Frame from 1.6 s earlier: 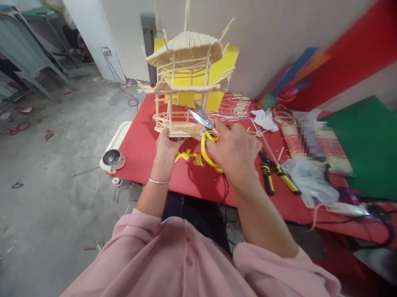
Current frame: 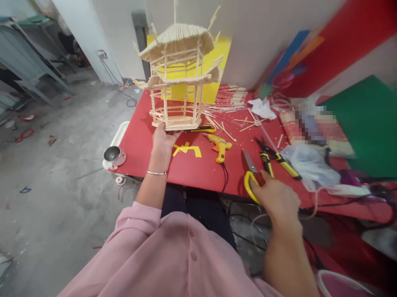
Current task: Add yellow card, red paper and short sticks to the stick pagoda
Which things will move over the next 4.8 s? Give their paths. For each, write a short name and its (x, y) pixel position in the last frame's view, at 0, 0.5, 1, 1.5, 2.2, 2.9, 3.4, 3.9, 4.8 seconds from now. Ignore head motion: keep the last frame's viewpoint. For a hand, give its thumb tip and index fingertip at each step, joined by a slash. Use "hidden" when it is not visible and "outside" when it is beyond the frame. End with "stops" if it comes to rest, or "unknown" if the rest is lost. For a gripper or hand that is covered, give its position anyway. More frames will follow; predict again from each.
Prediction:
stick pagoda: (178, 81) (177, 78) (177, 77) (179, 79) (178, 80) (178, 78) (175, 73) (178, 73) (174, 78)
yellow and black utility knife: (203, 130) (203, 130) (203, 130) (203, 130) (203, 130) (210, 129) (227, 123) (245, 117) (245, 117)
yellow glue gun: (220, 146) (220, 146) (220, 146) (220, 146) (220, 146) (220, 146) (220, 146) (220, 146) (293, 165)
right hand: (250, 176)/(261, 175) (223, 155)/(216, 152) (171, 134)/(171, 124) (183, 153)/(172, 142) (189, 168)/(188, 171) (194, 135)/(192, 128) (193, 126)/(187, 118) (231, 128)/(230, 126) (292, 182)/(292, 177)

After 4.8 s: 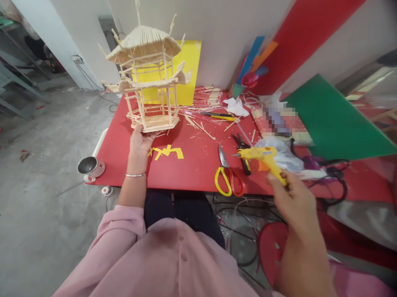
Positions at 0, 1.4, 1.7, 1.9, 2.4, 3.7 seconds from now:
yellow glue gun: (264, 158) (254, 153) stops

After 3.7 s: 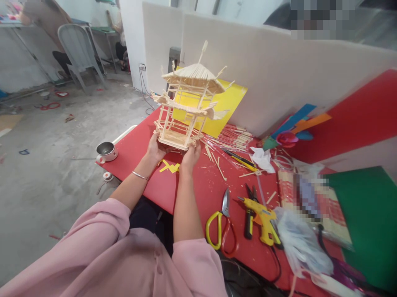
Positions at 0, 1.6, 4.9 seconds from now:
stick pagoda: (187, 106) (187, 106) (178, 115)
yellow card scraps: (170, 167) (170, 167) (193, 177)
left hand: (161, 133)/(166, 131) (165, 137)/(169, 133) (196, 182)/(189, 163)
right hand: (192, 143)/(196, 138) (197, 146)/(203, 142) unknown

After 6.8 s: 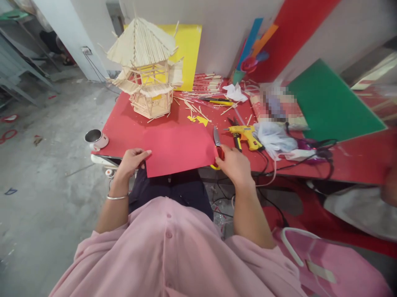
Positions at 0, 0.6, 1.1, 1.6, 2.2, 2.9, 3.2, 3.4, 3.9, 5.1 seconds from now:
scissors with yellow and red handles: (218, 147) (223, 151) (224, 180) (206, 183) (186, 186) (180, 184) (180, 183) (180, 183) (181, 178) (175, 174)
red paper sheet: (180, 148) (178, 147) (180, 146) (180, 145) (181, 145) (182, 144) (181, 145) (181, 145) (180, 148) (188, 159)
left hand: (151, 153)/(145, 160) (148, 153)/(144, 159) (155, 150)/(152, 157) (165, 162)/(162, 169) (169, 166)/(166, 171) (170, 166)/(168, 168) (169, 166)/(167, 167) (169, 164)/(167, 167) (163, 162)/(161, 166) (159, 151)/(155, 160)
right hand: (217, 156)/(220, 147) (226, 163)/(232, 147) (219, 187)/(215, 173) unknown

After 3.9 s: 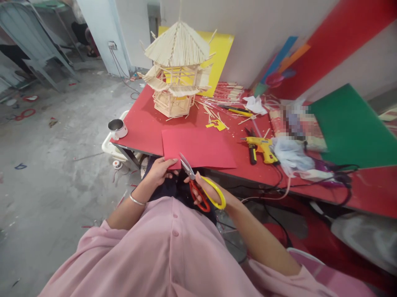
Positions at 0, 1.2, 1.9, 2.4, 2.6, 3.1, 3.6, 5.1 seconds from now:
scissors with yellow and red handles: (194, 177) (194, 172) (208, 171) (207, 166) (203, 168) (206, 168) (212, 166) (202, 157)
red paper sheet: (197, 148) (206, 159) (205, 147) (214, 134) (218, 135) (210, 141) (219, 140) (220, 141)
left hand: (179, 159)/(176, 162) (178, 147)/(172, 155) (179, 144)/(173, 148) (183, 135)/(176, 143) (185, 132)/(178, 141) (189, 131)/(183, 135) (189, 134)/(180, 139) (184, 138)/(183, 144)
right hand: (194, 171)/(184, 181) (195, 164)/(177, 172) (210, 161)/(182, 171) (208, 164)/(178, 163) (202, 167)/(176, 164) (206, 166)/(177, 163) (211, 165)/(179, 163) (196, 157)/(182, 160)

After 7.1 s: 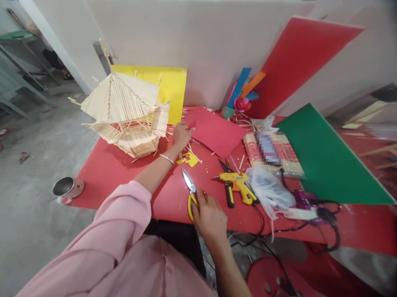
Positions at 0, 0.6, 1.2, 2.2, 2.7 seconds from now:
scissors with yellow and red handles: (193, 193) (176, 202) stops
red paper sheet: (214, 130) (207, 136) stops
small red paper piece: hidden (156, 176) (151, 158) (143, 151) (137, 139)
left hand: (194, 127)/(189, 132) (163, 178)/(161, 176) (123, 150)/(118, 152) (128, 140)/(126, 149) (121, 128)/(124, 133)
right hand: (195, 199)/(197, 189) (171, 186)/(176, 176) (155, 158)/(156, 155) (147, 150)/(149, 148) (141, 138)/(145, 137)

